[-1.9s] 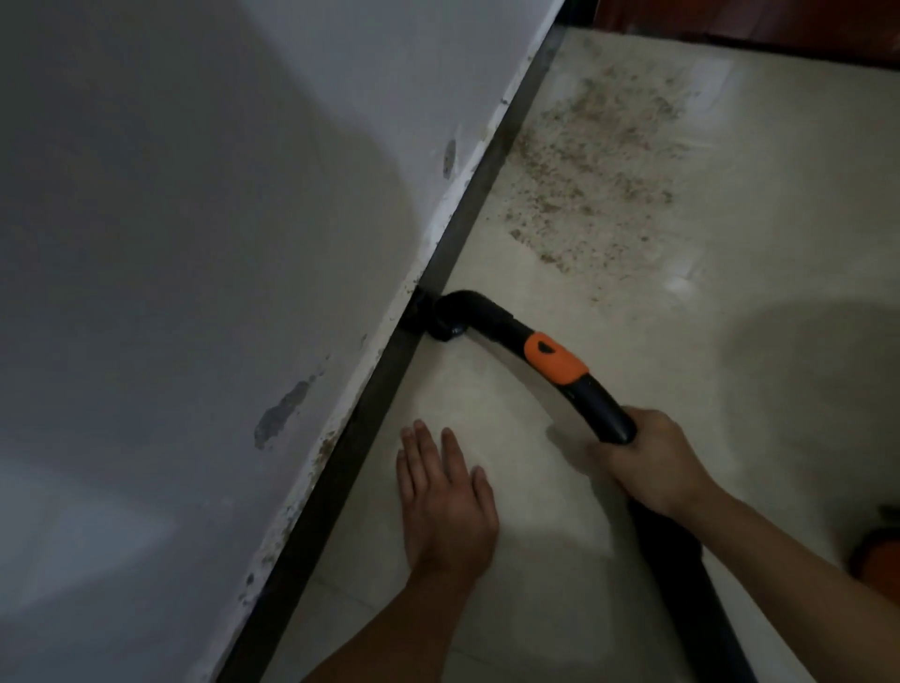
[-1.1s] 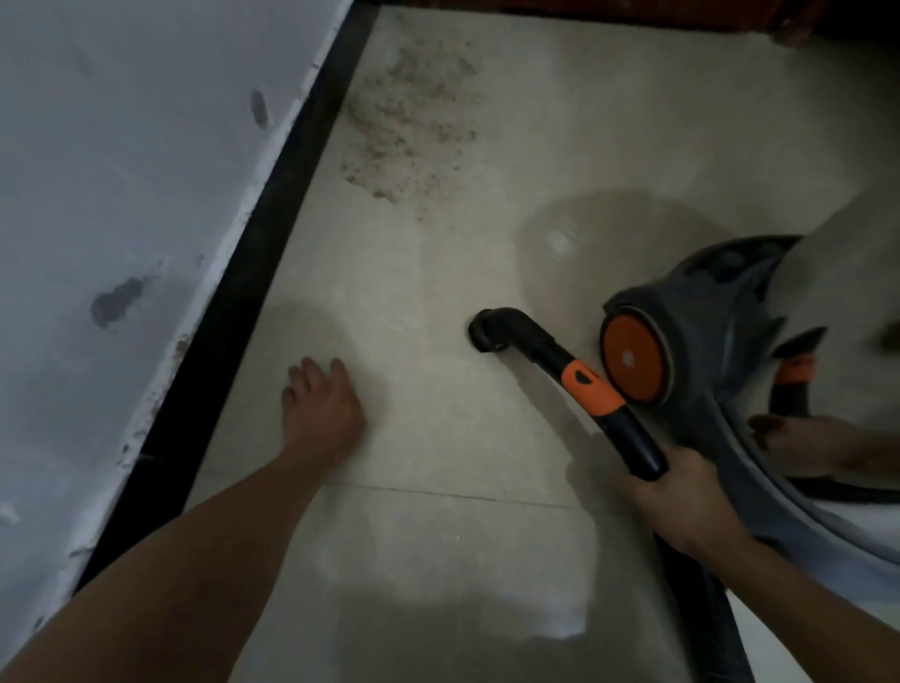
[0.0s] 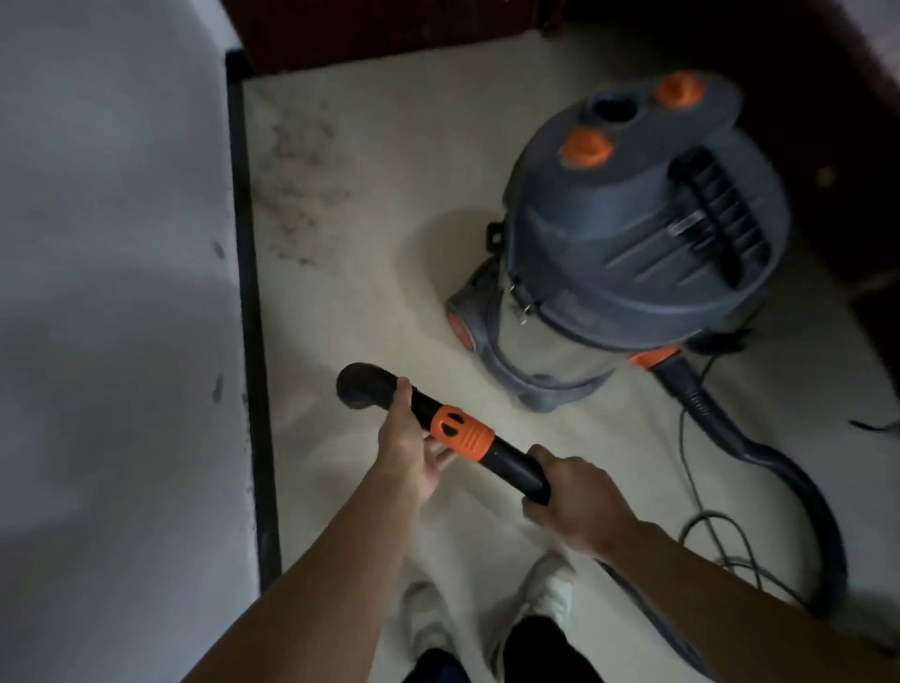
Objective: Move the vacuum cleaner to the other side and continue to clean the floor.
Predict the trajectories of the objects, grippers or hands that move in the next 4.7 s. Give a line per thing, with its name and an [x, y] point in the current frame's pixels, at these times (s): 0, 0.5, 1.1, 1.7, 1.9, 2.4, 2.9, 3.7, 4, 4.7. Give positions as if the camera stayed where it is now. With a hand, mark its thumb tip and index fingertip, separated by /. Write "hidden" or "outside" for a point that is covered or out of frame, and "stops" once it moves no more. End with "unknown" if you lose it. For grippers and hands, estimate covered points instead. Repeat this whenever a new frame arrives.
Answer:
black vacuum hose wand with orange collar and brush nozzle: [463, 434] [571, 306] [602, 223] [585, 70] [576, 42] [530, 6] [396, 72] [422, 204] [413, 216] [430, 263]
grey and steel canister vacuum cleaner: [619, 246] [665, 197] [676, 97] outside outside outside [582, 131] stops
left hand: [408, 377]/[430, 399] [526, 214]/[551, 252] [579, 137]/[592, 172] outside/[570, 35] outside/[562, 6] outside [338, 5]/[352, 65] [336, 299]/[329, 309] [322, 300]/[311, 302] [325, 300]/[311, 298]
right hand: [522, 503]/[528, 479] [705, 173]/[733, 162] [711, 74]/[723, 79] outside outside outside [444, 47]/[444, 50] [446, 232]/[447, 220] [438, 243]/[437, 234] [445, 284]/[450, 279]

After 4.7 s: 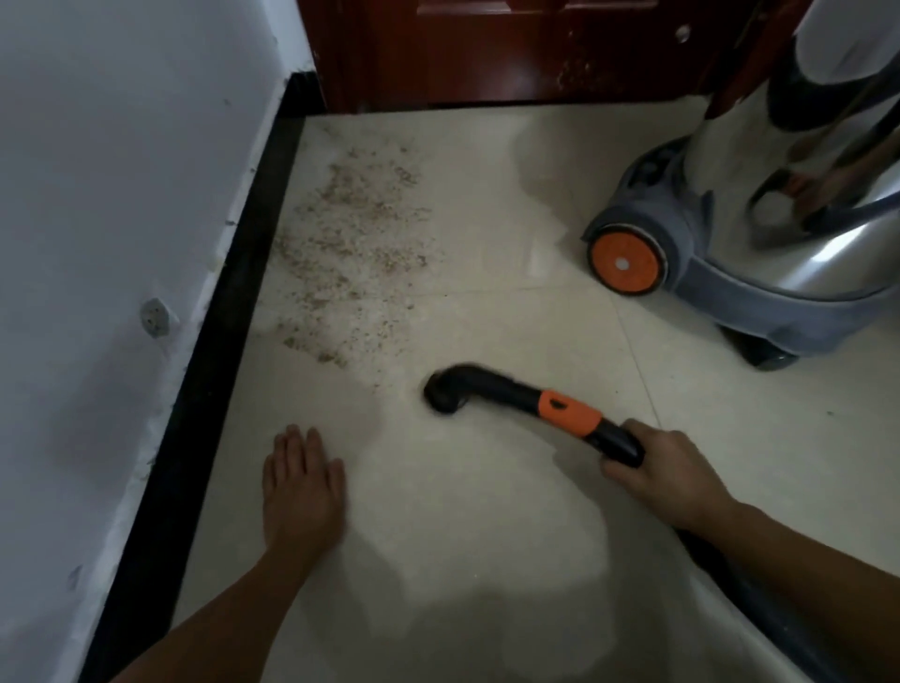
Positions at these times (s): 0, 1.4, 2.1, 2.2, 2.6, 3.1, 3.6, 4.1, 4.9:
black vacuum hose wand with orange collar and brush nozzle: [570, 414] [420, 352] [355, 315] [345, 318] [321, 323] [484, 345] [502, 300] [441, 302] [334, 261]
left hand: [334, 462]/[310, 446] [305, 471]/[285, 442] [309, 472]/[289, 442] [311, 471]/[287, 442] [309, 472]/[287, 444] [295, 476]/[283, 454] [314, 416]/[295, 397] stops
right hand: [603, 467]/[620, 460] [455, 405]/[462, 393] [384, 367]/[393, 351] [374, 368]/[384, 353] [351, 376]/[361, 359] [518, 405]/[526, 393] [522, 359]/[533, 348] [467, 355]/[476, 342] [362, 305]/[372, 291]

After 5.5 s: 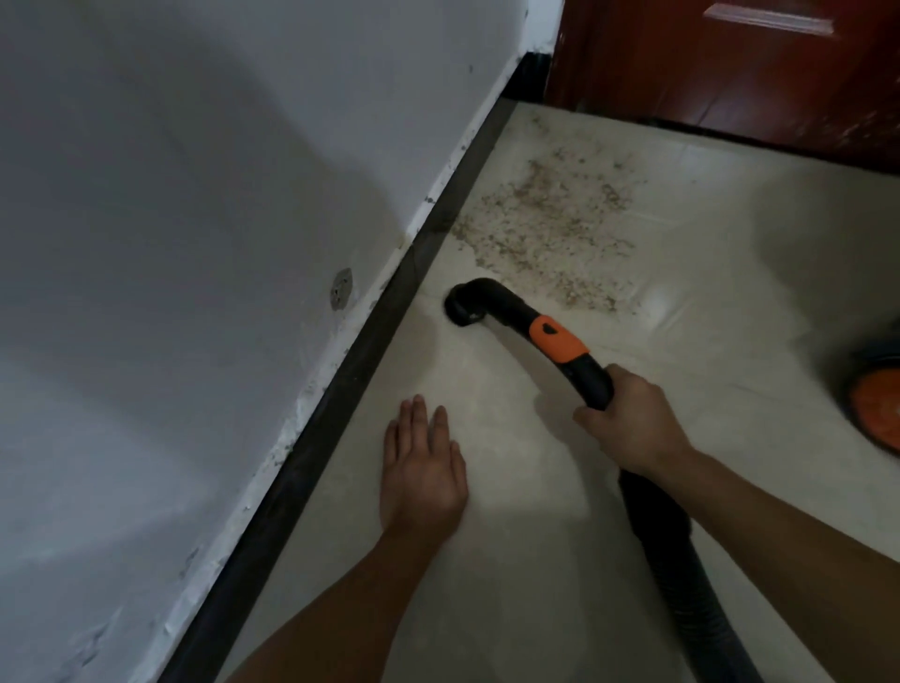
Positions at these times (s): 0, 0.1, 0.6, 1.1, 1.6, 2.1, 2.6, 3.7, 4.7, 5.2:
black vacuum hose wand with orange collar and brush nozzle: [557, 339] [534, 324] [758, 417] [720, 369] [721, 321] [632, 308] [609, 249] [620, 274] [737, 262] [681, 268]
left hand: [449, 444]/[435, 416] [450, 444]/[436, 414] [449, 446]/[433, 420] [479, 343]/[456, 322] [483, 351]/[459, 330] [482, 343]/[455, 325] [487, 340]/[457, 323] [486, 330]/[456, 307] [510, 295]/[483, 276] [512, 291]/[483, 272]
right hand: [577, 412]/[593, 397] [547, 394]/[564, 379] [765, 507]/[789, 498] [737, 447]/[755, 436] [725, 389]/[743, 377] [669, 358]/[679, 335] [637, 295]/[647, 279] [657, 326]/[670, 310] [742, 320]/[760, 316] [702, 323]/[720, 316]

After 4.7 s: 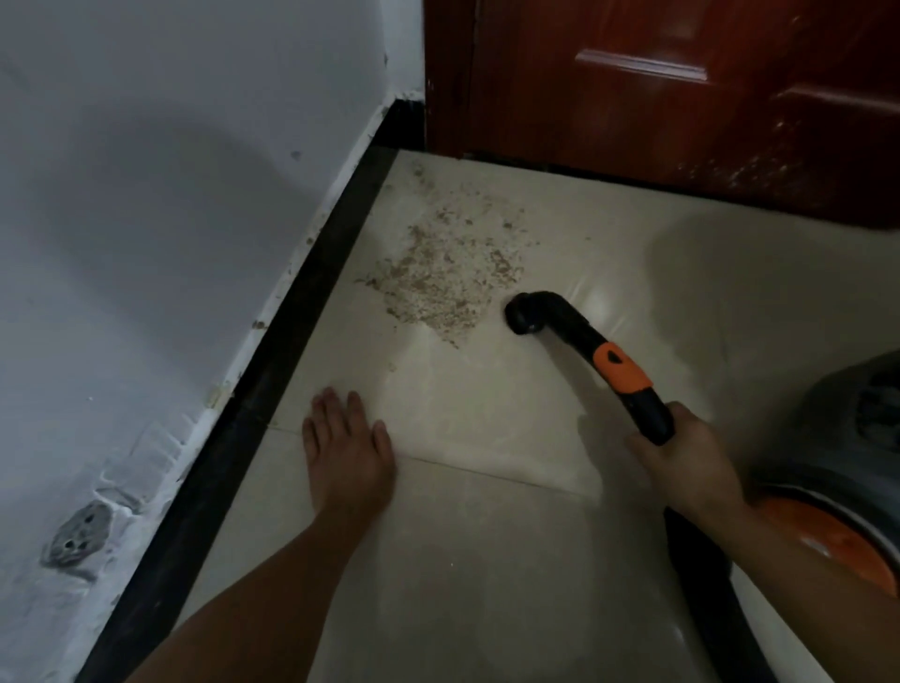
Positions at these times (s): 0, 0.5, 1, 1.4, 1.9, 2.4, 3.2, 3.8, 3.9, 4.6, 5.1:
black vacuum hose wand with orange collar and brush nozzle: [622, 369] [563, 377] [531, 337] [495, 333] [459, 279] [455, 280] [614, 354] [596, 299] [587, 286] [500, 263] [495, 226]
left hand: [376, 425]/[348, 396] [375, 422]/[346, 393] [377, 420]/[345, 389] [379, 420]/[345, 388] [379, 419]/[347, 388] [374, 416]/[344, 384] [364, 420]/[346, 407] [400, 372]/[372, 349] stops
right hand: [631, 438]/[649, 436] [591, 445]/[607, 440] [553, 400]/[567, 393] [523, 391]/[535, 385] [480, 334]/[492, 325] [483, 337]/[493, 322] [631, 422]/[647, 416] [608, 361]/[618, 355] [598, 349]/[609, 341] [524, 319]/[536, 308] [510, 281]/[522, 271]

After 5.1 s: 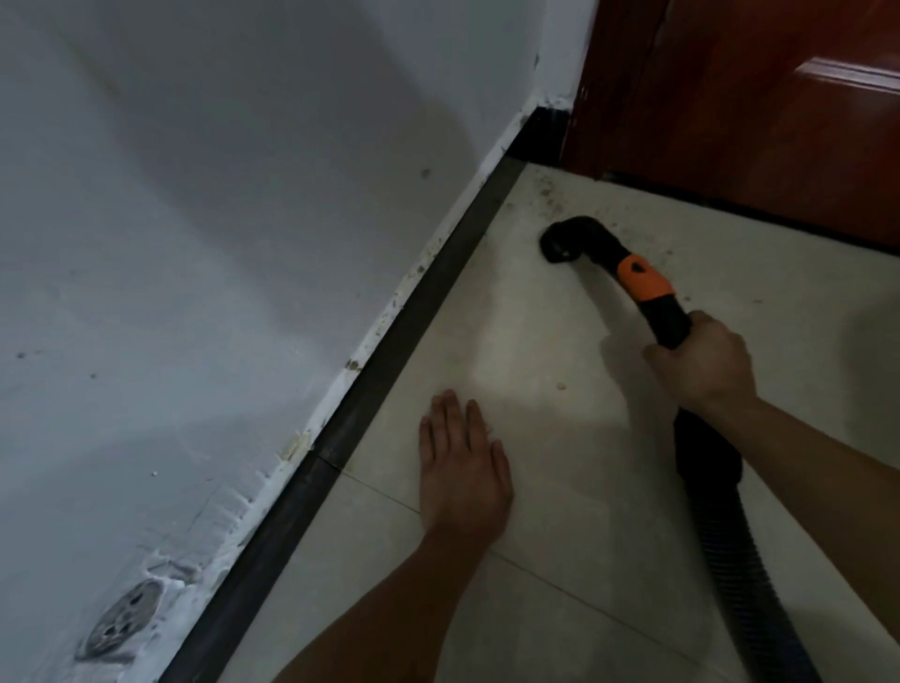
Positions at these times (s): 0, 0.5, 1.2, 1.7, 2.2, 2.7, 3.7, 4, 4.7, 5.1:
black vacuum hose wand with orange collar and brush nozzle: [644, 279] [558, 298] [805, 360] [781, 335] [809, 283] outside [738, 313] [718, 271] [646, 248] [631, 196]
left hand: [497, 436]/[467, 396] [490, 436]/[462, 397] [516, 352]/[493, 323] [526, 346]/[494, 324] [525, 344]/[495, 324] [523, 343]/[492, 320] [525, 343]/[496, 321] stops
right hand: [651, 351]/[670, 340] [569, 370]/[594, 359] [809, 445]/[831, 440] [784, 408]/[808, 403] [800, 354]/[825, 348] [888, 459]/outside [750, 387]/[774, 371] [716, 339]/[738, 327] [658, 309]/[677, 292] [635, 252]/[655, 242]

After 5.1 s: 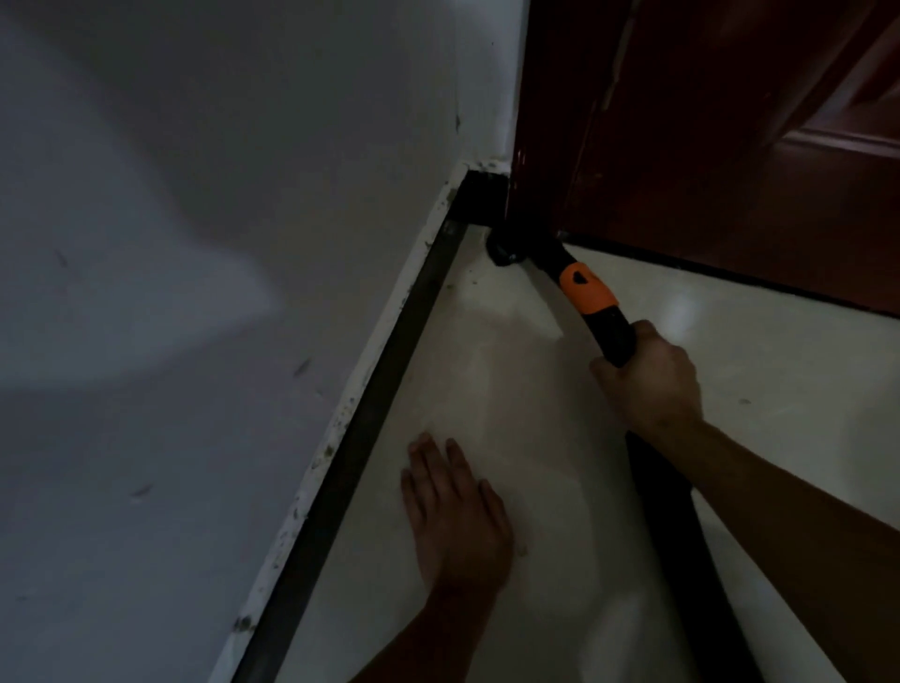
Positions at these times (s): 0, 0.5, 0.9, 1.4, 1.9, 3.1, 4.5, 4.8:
black vacuum hose wand with orange collar and brush nozzle: [588, 290] [558, 348] [547, 283] [652, 337] [884, 598] [579, 420] hidden hidden
left hand: [481, 487]/[447, 453] [479, 487]/[447, 454] [479, 485]/[445, 452] [473, 485]/[440, 449] [478, 489]/[443, 451] outside unknown
right hand: [597, 360]/[620, 349] [596, 425]/[607, 410] [578, 336]/[599, 315] [671, 412]/[699, 381] outside [581, 503]/[606, 482] unknown

